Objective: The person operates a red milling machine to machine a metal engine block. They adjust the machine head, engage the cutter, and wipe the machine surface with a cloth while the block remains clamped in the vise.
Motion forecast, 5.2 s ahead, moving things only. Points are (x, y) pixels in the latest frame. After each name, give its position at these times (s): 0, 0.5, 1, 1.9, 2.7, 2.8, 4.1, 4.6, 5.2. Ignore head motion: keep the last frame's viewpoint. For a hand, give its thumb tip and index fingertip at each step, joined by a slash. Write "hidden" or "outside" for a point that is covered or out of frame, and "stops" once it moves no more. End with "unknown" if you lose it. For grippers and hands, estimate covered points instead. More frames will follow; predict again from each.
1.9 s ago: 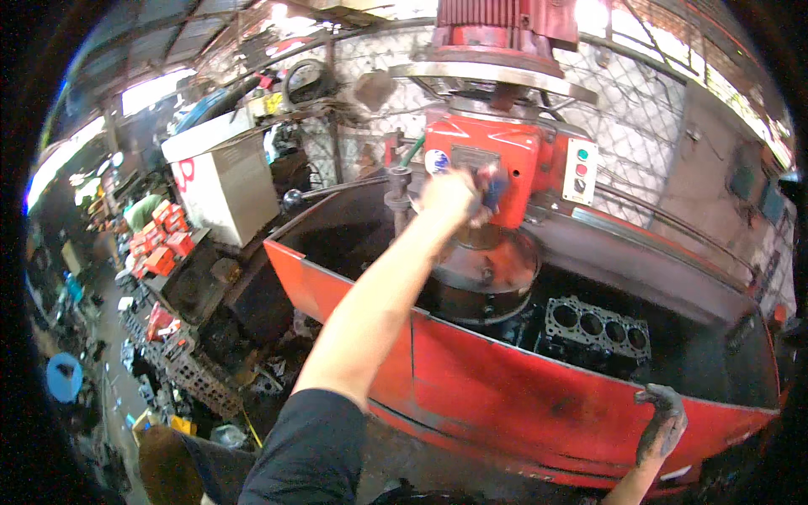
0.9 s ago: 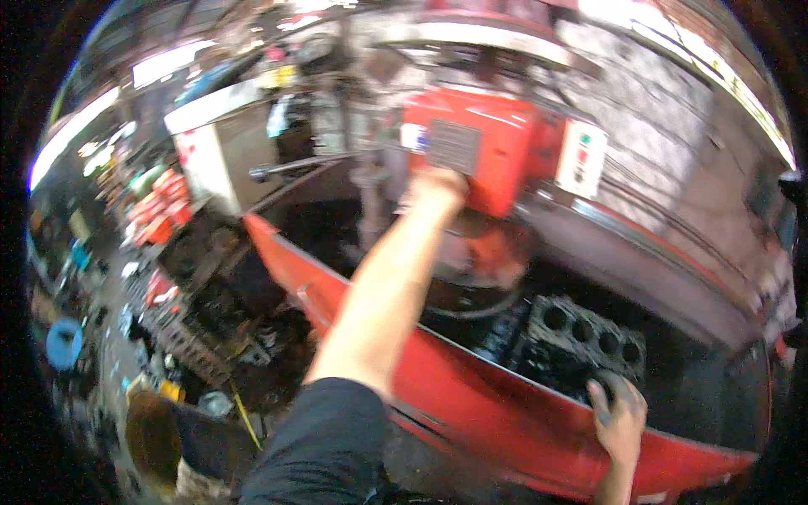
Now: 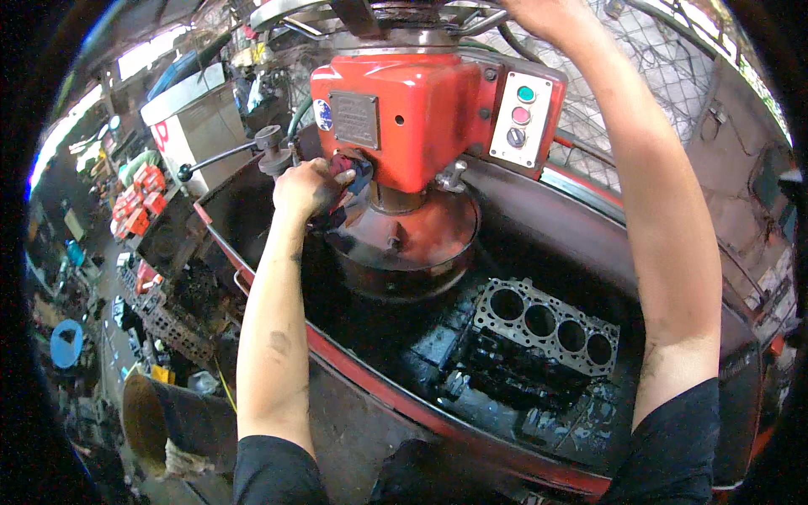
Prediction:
red and blue cloth rag: (348, 177) (343, 176) (358, 182) (452, 211) (600, 275) (619, 287) (612, 397) (541, 397) (546, 399)
red milling machine head: (391, 120) (400, 120) (426, 125) (555, 166) (689, 254) (698, 258) (658, 221) (611, 206) (612, 200)
large steel handwheel: (385, 13) hidden hidden hidden hidden hidden (655, 42) stops
left hand: (352, 180)/(325, 179) (349, 172)/(321, 178) (367, 180)/(332, 185) (465, 217)/(420, 216) (611, 283)/(572, 280) (630, 294)/(595, 292) (648, 399)/(632, 377) (593, 393)/(584, 365) (593, 393)/(585, 366)
right hand: outside outside outside (672, 28)/(651, 49) unknown

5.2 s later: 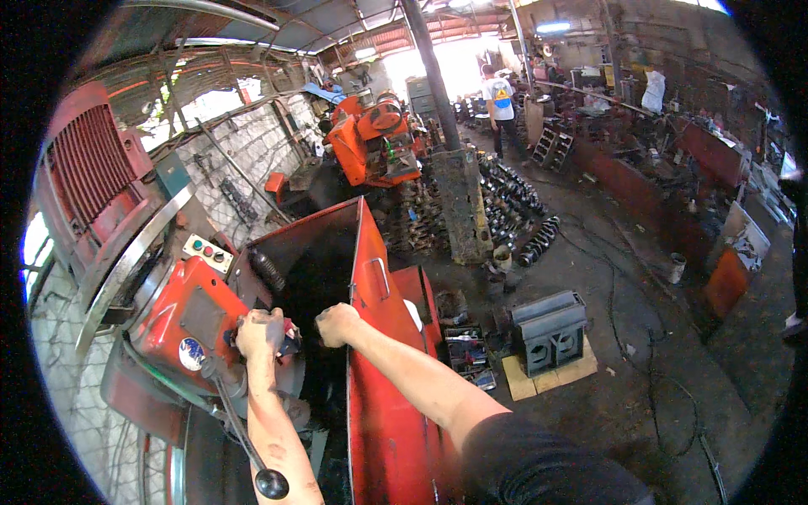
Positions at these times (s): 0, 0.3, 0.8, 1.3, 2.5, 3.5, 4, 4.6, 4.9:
red and blue cloth rag: (289, 337) (287, 339) (280, 340) (277, 362) (241, 403) hidden hidden (217, 477) (227, 496)
red milling machine head: (189, 316) (191, 320) (189, 322) (191, 330) (177, 341) (183, 323) (170, 353) (152, 444) (157, 467)
small metal locking lever: (255, 229) (255, 229) (255, 229) (255, 229) (255, 229) hidden hidden hidden (184, 417)
left hand: (273, 311)/(268, 323) (272, 312)/(267, 326) (270, 321)/(260, 332) (265, 342)/(257, 347) (219, 385)/(220, 392) (244, 304)/(241, 312) (233, 339)/(232, 346) (206, 467)/(205, 466) (208, 484)/(204, 485)
right hand: (330, 338)/(331, 333) (333, 329)/(332, 321) (341, 293)/(338, 290) (344, 260)/(342, 262) (322, 218)/(324, 217) (255, 250)/(255, 249) (176, 358)/(187, 374) (172, 386)/(176, 396) (181, 424)/(185, 427)

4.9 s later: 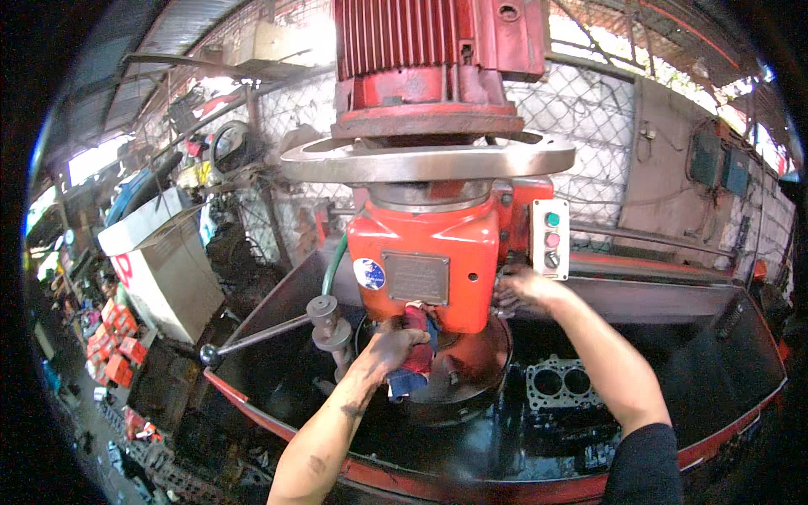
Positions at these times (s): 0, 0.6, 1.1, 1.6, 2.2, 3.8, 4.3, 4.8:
red and blue cloth rag: (414, 353) (418, 344) (329, 194) (397, 159) (380, 159) (355, 133) (347, 219) (345, 288)
red milling machine head: (424, 259) (427, 258) (427, 259) (427, 259) (427, 259) (427, 259) (427, 259) (443, 243)
large steel handwheel: (427, 162) (427, 162) (427, 162) (430, 160) (430, 159) (456, 156) (494, 156) (494, 156)
left hand: (424, 331)/(422, 321) (425, 325)/(426, 327) (335, 239)/(321, 183) (376, 173)/(367, 136) (366, 168)/(352, 138) (346, 146)/(340, 114) unknown
right hand: (494, 286)/(492, 290) (495, 318)/(498, 304) (516, 206)/(518, 193) (535, 129)/(514, 124) (540, 132)/(519, 128) (509, 252)/(512, 261) (699, 374)/(700, 376) (731, 430)/(730, 427)

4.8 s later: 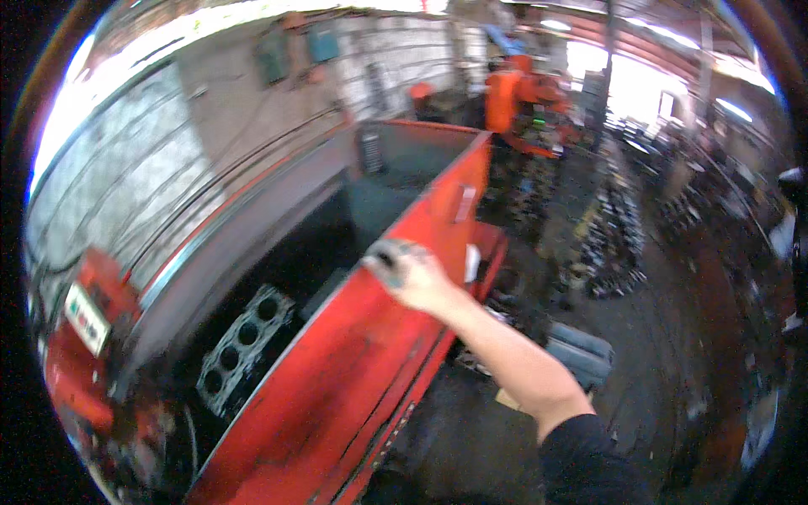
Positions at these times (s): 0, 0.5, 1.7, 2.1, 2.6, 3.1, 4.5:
red and blue cloth rag: hidden (119, 476) (114, 446) (122, 435) (134, 395) (159, 335) (396, 177)
red milling machine head: (78, 372) (74, 399) (79, 375) (87, 352) (109, 306) (146, 258) (304, 136)
left hand: (84, 415)/(70, 403) (102, 462)/(105, 463) (104, 428)/(115, 461) (109, 413)/(128, 444) (128, 373)/(130, 411) (159, 321)/(160, 364) (381, 174)/(380, 169)
right hand: (371, 262)/(376, 257) (207, 177)/(212, 173) unknown

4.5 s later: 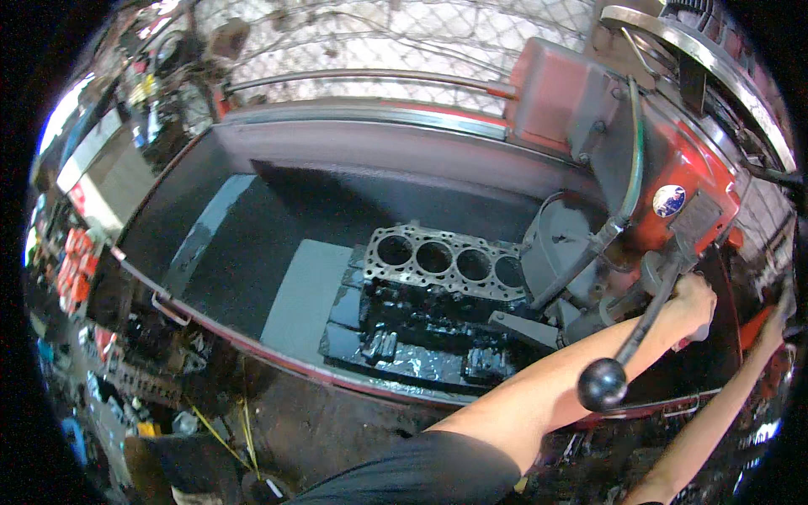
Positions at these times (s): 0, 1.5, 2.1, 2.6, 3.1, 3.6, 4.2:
red and blue cloth rag: (692, 336) (673, 332) (609, 310) (522, 299) (373, 224) (259, 202) (226, 197)
red milling machine head: (682, 202) (661, 191) (599, 158) (493, 115) (382, 103) (307, 93) (266, 104)
left hand: (690, 319)/(693, 313) (689, 328)/(676, 313) (629, 317)/(603, 311) (513, 288)/(517, 260) (372, 176)/(395, 194) (262, 173)/(269, 175) (230, 171)/(235, 182)
right hand: (787, 286)/(791, 279) (663, 369)/(672, 365) (658, 366)/(673, 363) (658, 363)/(671, 358) (684, 343)/(691, 341) (628, 345)/(628, 349) (634, 332)/(636, 335)

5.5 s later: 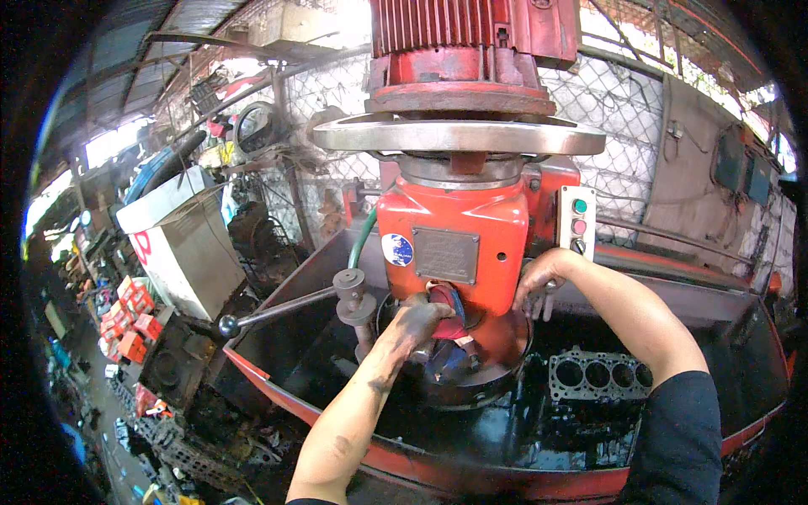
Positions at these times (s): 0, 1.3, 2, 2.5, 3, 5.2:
red and blue cloth rag: (449, 331) (431, 132) (420, 132) (418, 130) (386, 123) hidden
red milling machine head: (454, 240) (451, 243) (451, 243) (451, 243) (451, 243) (438, 218)
large steel handwheel: (457, 139) (462, 134) (461, 134) (463, 131) (466, 122) hidden
small metal locking lever: (540, 293) (528, 304) (528, 304) (528, 304) (528, 283) hidden
left hand: (451, 309)/(446, 311) (417, 148)/(405, 108) (400, 149)/(387, 106) (399, 145)/(385, 106) (384, 132)/(373, 98) (406, 282)/(404, 290)
right hand: (514, 306)/(516, 309) (563, 122)/(542, 116) (560, 123)/(545, 119) (530, 216)/(537, 217) (522, 280)/(526, 271) unknown

